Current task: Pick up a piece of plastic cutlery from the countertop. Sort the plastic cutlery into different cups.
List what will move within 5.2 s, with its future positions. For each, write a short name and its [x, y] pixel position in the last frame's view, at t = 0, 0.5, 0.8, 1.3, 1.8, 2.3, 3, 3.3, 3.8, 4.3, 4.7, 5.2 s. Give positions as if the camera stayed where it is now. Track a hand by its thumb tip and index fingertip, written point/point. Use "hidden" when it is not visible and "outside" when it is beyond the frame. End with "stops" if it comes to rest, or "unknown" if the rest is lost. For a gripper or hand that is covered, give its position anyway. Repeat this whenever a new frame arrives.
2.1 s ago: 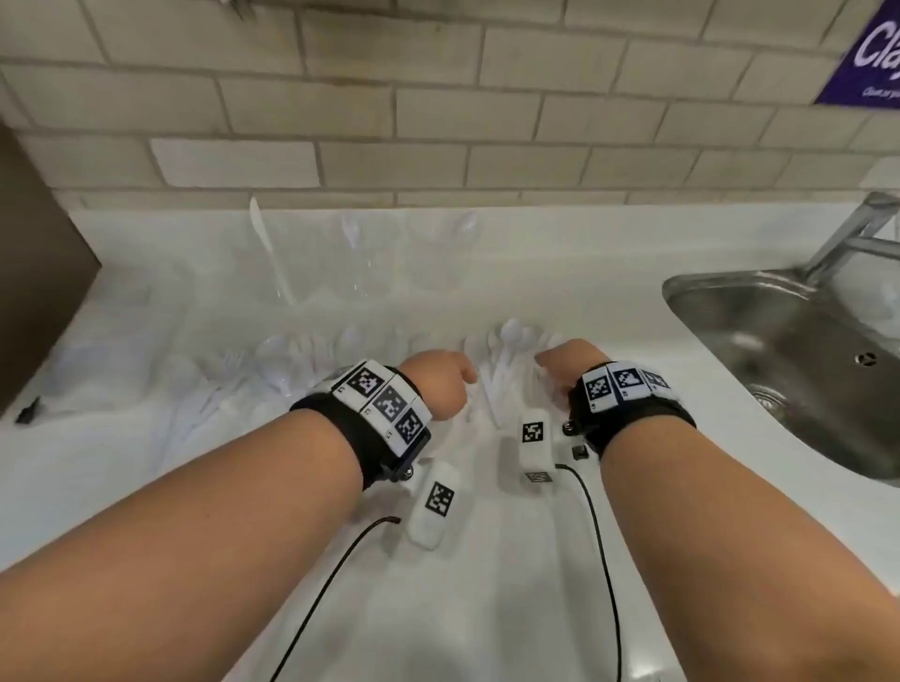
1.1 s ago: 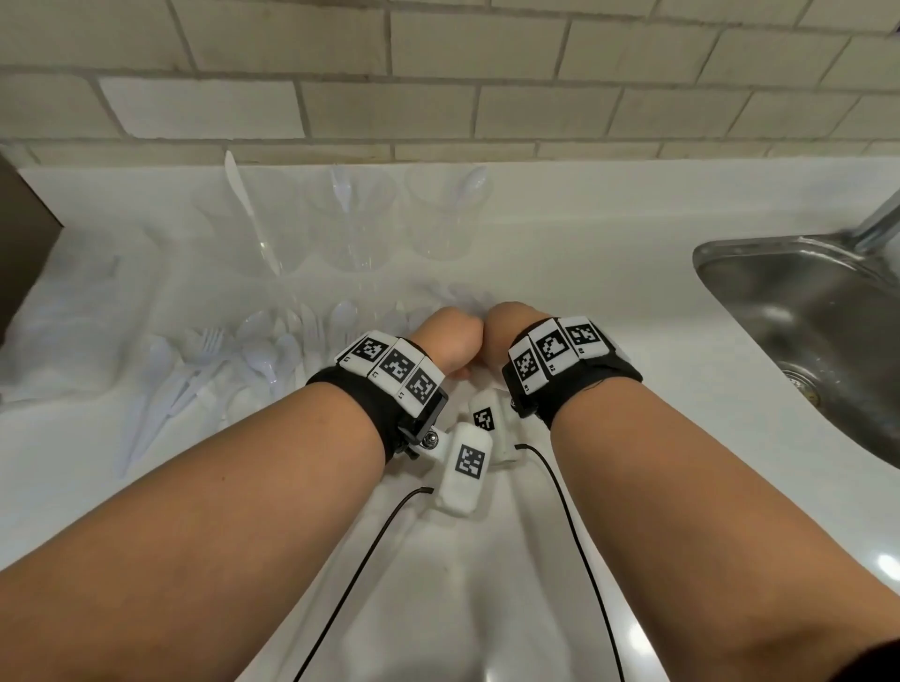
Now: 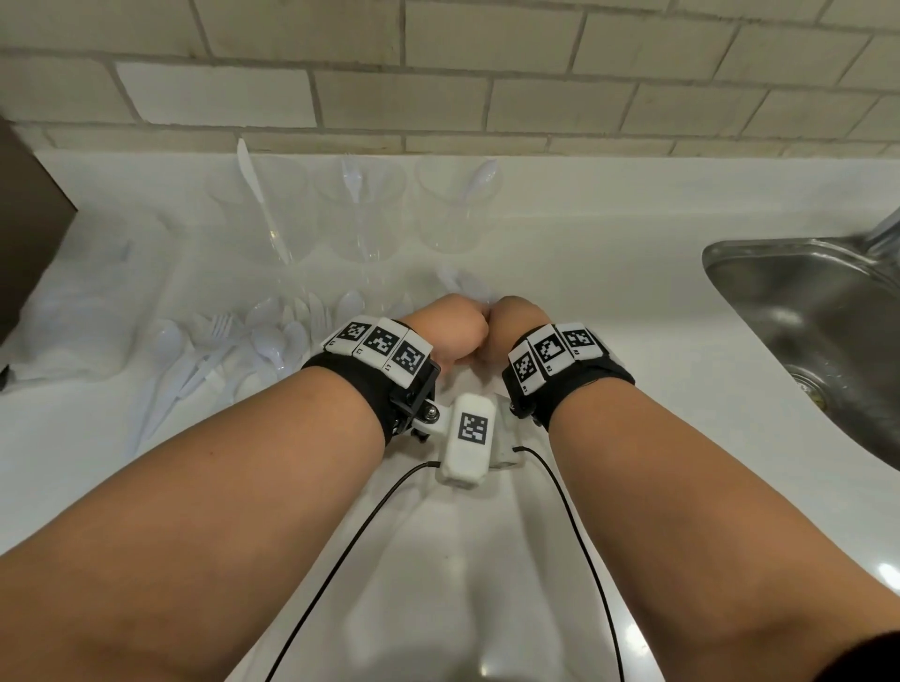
bunch of white plastic cutlery: [461, 288] [491, 241] [484, 173] [438, 205] [387, 268] [380, 280] [303, 199] [291, 195] [267, 259] [187, 225] [159, 251] [174, 270]
left hand: [478, 332]/[493, 330] [455, 296]/[462, 285] [416, 267]/[461, 319] [337, 161]/[392, 205] [342, 136]/[398, 167] [414, 218]/[398, 220] [243, 235]/[328, 260] [225, 231]/[314, 258] [312, 268]/[319, 270] [243, 225]/[259, 242] [206, 238]/[199, 261] [237, 259]/[231, 256]
right hand: [479, 348]/[485, 343] [491, 296]/[493, 286] [447, 229]/[445, 191] [411, 273]/[399, 241] [377, 346]/[361, 324] [331, 317]/[328, 301] [235, 244]/[240, 192] [222, 236]/[230, 218] [246, 347]/[237, 331] [210, 342]/[219, 331] [158, 205]/[190, 200] [165, 231]/[193, 241]

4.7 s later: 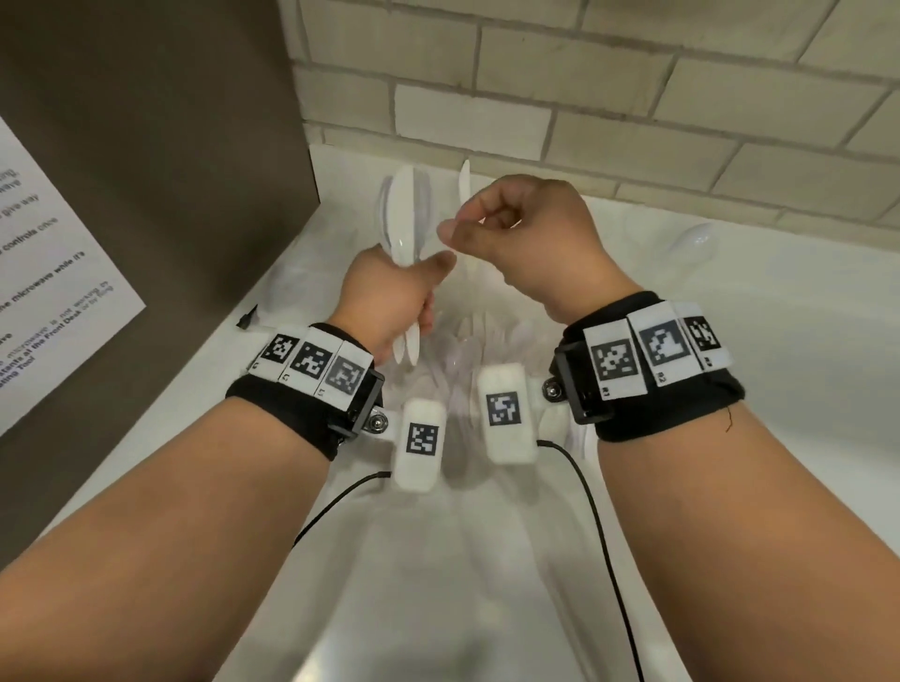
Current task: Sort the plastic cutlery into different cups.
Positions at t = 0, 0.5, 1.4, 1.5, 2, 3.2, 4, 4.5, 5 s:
bunch of white plastic cutlery: [405, 253] [409, 270] [388, 253] [393, 254] [424, 262] [441, 286] [443, 287] [483, 286] [493, 286]
white plastic knives: hidden [428, 252] [516, 159] [501, 167] [464, 210] stops
white plastic forks: hidden hidden hidden hidden hidden [553, 265] [592, 221] [607, 170] [568, 234]
left hand: [450, 252]/[437, 270] [473, 278]/[463, 272] [411, 239]/[429, 256] [424, 251]/[432, 257] [450, 262]/[469, 266] [484, 280]/[492, 284] [472, 265]/[481, 293] [499, 300]/[523, 298] [506, 298]/[534, 298]
right hand: [441, 222]/[461, 221] [421, 239]/[444, 254] [504, 143]/[515, 155] [491, 159]/[505, 168] [477, 189]/[479, 188] [546, 213]/[551, 209] [599, 205]/[616, 172] [603, 162]/[611, 144] [617, 149]/[622, 134]

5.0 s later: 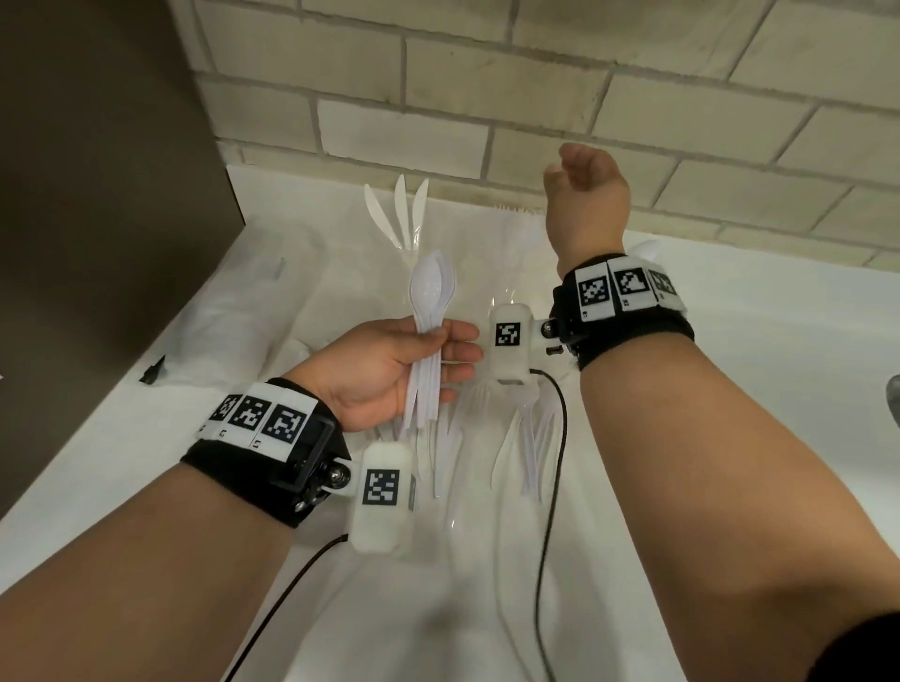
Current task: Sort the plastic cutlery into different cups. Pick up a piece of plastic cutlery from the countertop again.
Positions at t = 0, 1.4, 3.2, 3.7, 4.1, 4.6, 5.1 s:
bunch of white plastic cutlery: [427, 330] [637, 231] [598, 266] stops
bunch of white plastic cutlery: hidden [503, 427] [475, 381] [471, 377] [473, 370] [489, 270] [485, 281]
left hand: [447, 337]/[476, 337] [464, 445]/[470, 396] [468, 402]/[478, 418] [462, 402]/[485, 410] [454, 396]/[475, 396] [453, 353]/[494, 388] [427, 331]/[471, 333]
right hand: [555, 170]/[560, 154] [661, 189]/[659, 180] [472, 435]/[486, 401] [472, 413]/[483, 397] [477, 405]/[483, 392] [436, 298]/[458, 264] [419, 320]/[447, 277]

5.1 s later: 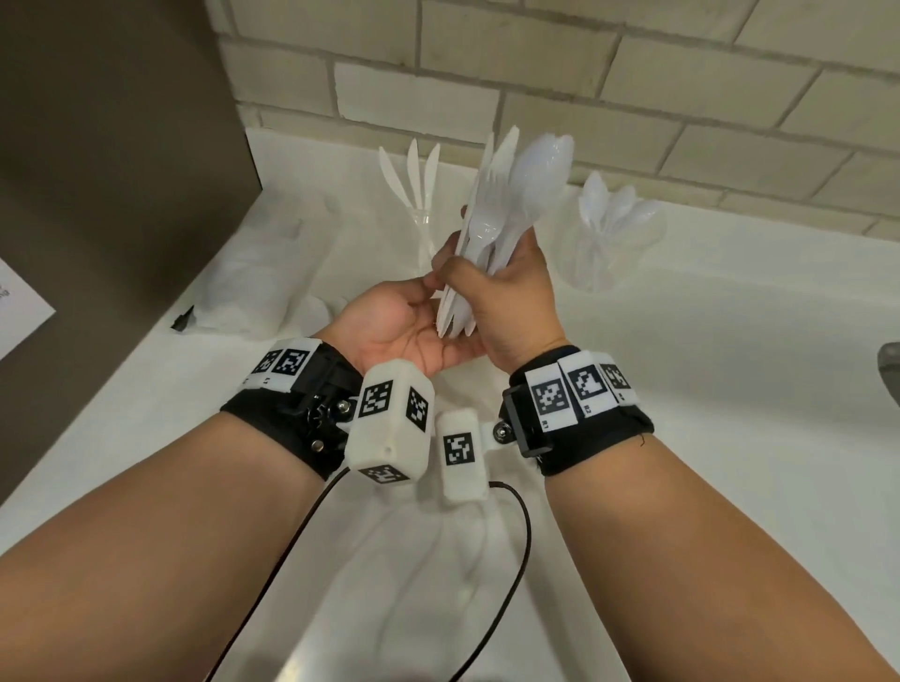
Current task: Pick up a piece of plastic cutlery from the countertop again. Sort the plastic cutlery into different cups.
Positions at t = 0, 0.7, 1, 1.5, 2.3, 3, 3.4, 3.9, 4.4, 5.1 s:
bunch of white plastic cutlery: [495, 228] [438, 282] [419, 247] [400, 246] [373, 289] [366, 292] [367, 288] [335, 277] [329, 274] [353, 277]
white plastic knives: hidden hidden hidden hidden [392, 260] [470, 255] [442, 268] [515, 147] [448, 115] [433, 192]
left hand: [440, 280]/[481, 285] [497, 284]/[486, 276] [467, 252]/[459, 253] [455, 257]/[441, 284] [435, 301]/[405, 300] [394, 260]/[401, 299] [395, 254]/[405, 295] [357, 258]/[374, 278] [352, 256]/[365, 279] [379, 262]/[395, 287]
right hand: [434, 263]/[460, 225] [399, 342]/[392, 329] [395, 349]/[403, 338] [388, 377]/[407, 363] [374, 233]/[394, 211] [501, 172]/[478, 181] [395, 242]/[410, 251] [501, 110]/[494, 110] [433, 99]/[424, 88] [418, 114]/[412, 105]

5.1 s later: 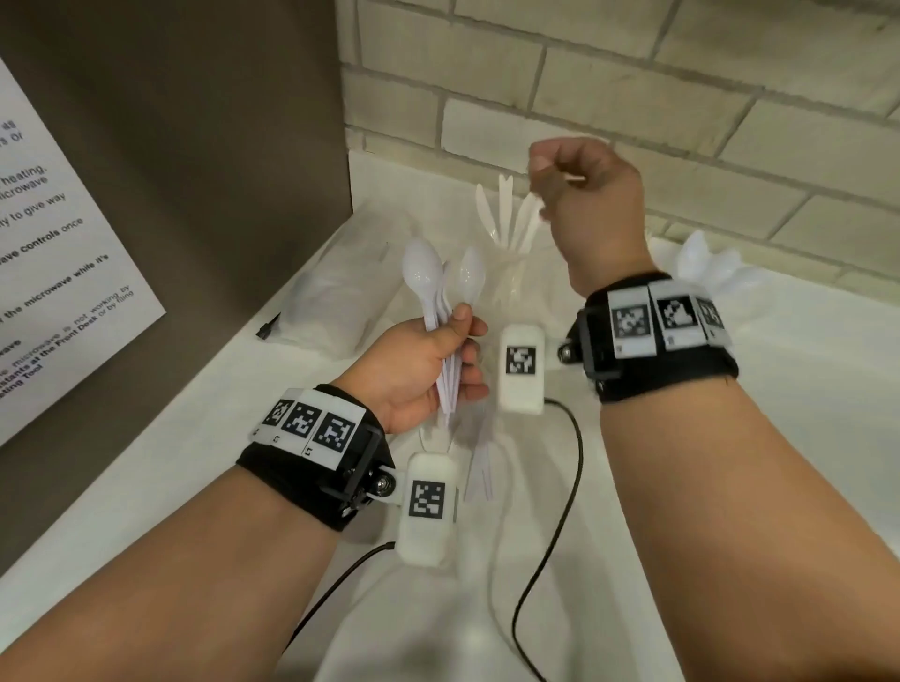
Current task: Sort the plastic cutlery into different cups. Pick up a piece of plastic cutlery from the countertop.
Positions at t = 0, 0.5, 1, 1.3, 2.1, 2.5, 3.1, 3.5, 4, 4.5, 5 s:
bunch of white plastic cutlery: [444, 316] [485, 335] [469, 329] [489, 319] [501, 319] [521, 323] [567, 371] [840, 246] [724, 286] [710, 302] [710, 302]
white plastic forks: hidden hidden [515, 337] [567, 329] [709, 188] [628, 281] stops
bunch of white plastic cutlery: [475, 439] [475, 439] [475, 439] [475, 439] [475, 439] [475, 439] [475, 439] [488, 410] [500, 391] [506, 392] [508, 398]
left hand: [472, 305]/[485, 333] [511, 354]/[524, 353] [494, 332]/[515, 337] [508, 335]/[487, 343] [492, 330]/[506, 344] [510, 335]/[529, 350] [532, 373]/[515, 373] [515, 415]/[437, 334] [489, 409]/[457, 345] [453, 406]/[467, 341] [456, 411]/[475, 338]
right hand: [537, 163]/[532, 153] [473, 326]/[487, 331] [524, 286]/[507, 300] [515, 261]/[529, 287] [678, 193]/[678, 162] [637, 250]/[669, 207] [580, 320]/[575, 309] [884, 236]/[889, 205] [749, 264]/[767, 242] [549, 358]/[545, 316] [499, 358]/[497, 333]

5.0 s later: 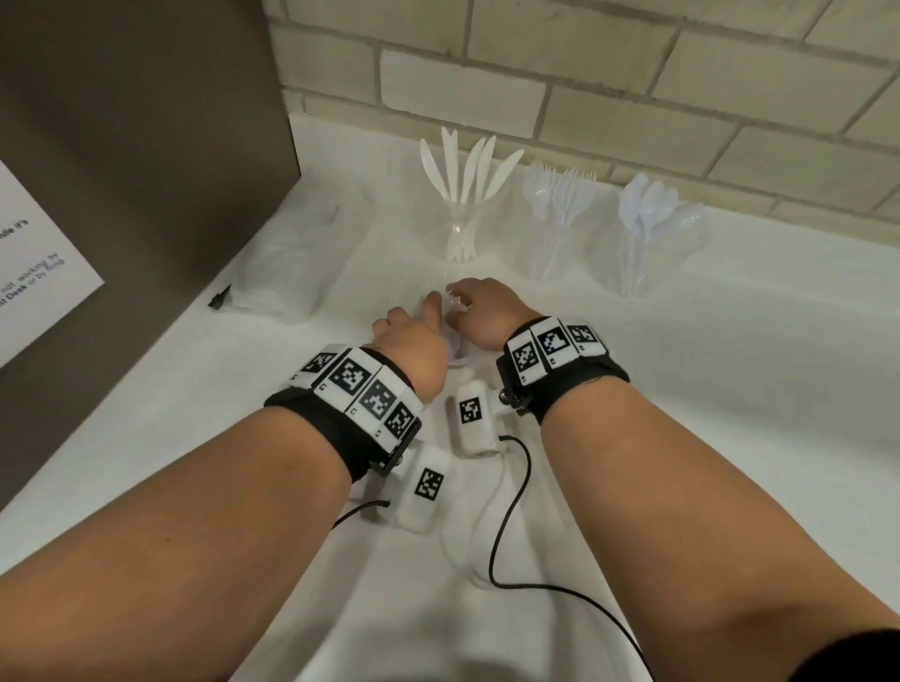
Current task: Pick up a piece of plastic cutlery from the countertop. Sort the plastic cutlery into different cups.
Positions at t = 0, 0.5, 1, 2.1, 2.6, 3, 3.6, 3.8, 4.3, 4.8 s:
bunch of white plastic cutlery: [450, 335] [453, 338] [456, 335] [466, 298] [466, 251] [458, 204] [455, 217] [453, 222] [413, 279] [418, 309]
left hand: [414, 363]/[429, 292] [423, 372]/[416, 291] [411, 355]/[400, 284] [480, 326]/[471, 268] [393, 233]/[402, 203] [413, 294]/[457, 320] [408, 276]/[457, 287] [402, 275]/[456, 289] [376, 137]/[391, 99] [412, 190]/[432, 190]
right hand: [454, 310]/[452, 287] [472, 315]/[459, 299] [480, 309]/[485, 284] [449, 261]/[438, 278] [421, 237]/[425, 238] [404, 193]/[425, 187] [398, 250]/[417, 232] [397, 266]/[410, 256] [389, 332]/[397, 320] [378, 338]/[384, 325]

